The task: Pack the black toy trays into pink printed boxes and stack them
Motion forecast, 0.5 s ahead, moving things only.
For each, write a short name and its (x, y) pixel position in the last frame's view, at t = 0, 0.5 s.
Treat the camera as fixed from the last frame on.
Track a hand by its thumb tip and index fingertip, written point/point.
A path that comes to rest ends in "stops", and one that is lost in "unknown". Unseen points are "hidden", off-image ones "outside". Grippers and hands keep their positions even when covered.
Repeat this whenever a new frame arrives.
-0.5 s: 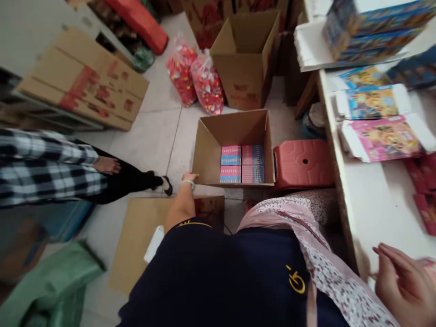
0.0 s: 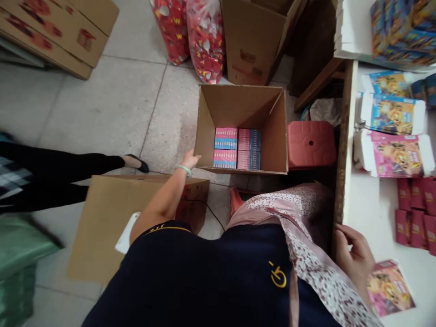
open cardboard carton of pink and blue boxes: (241, 131) (251, 121)
left hand: (202, 152)/(200, 148) (213, 134)/(210, 129)
right hand: (339, 232)/(338, 227) (325, 230)/(325, 223)

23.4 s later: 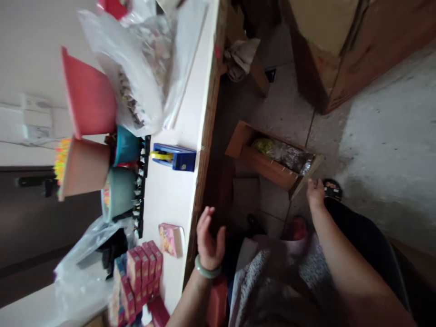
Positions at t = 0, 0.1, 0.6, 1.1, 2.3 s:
left hand: (222, 228)/(211, 216) (206, 232)/(189, 220) (201, 228)/(185, 215) (205, 229)/(189, 213) (205, 230)/(188, 214)

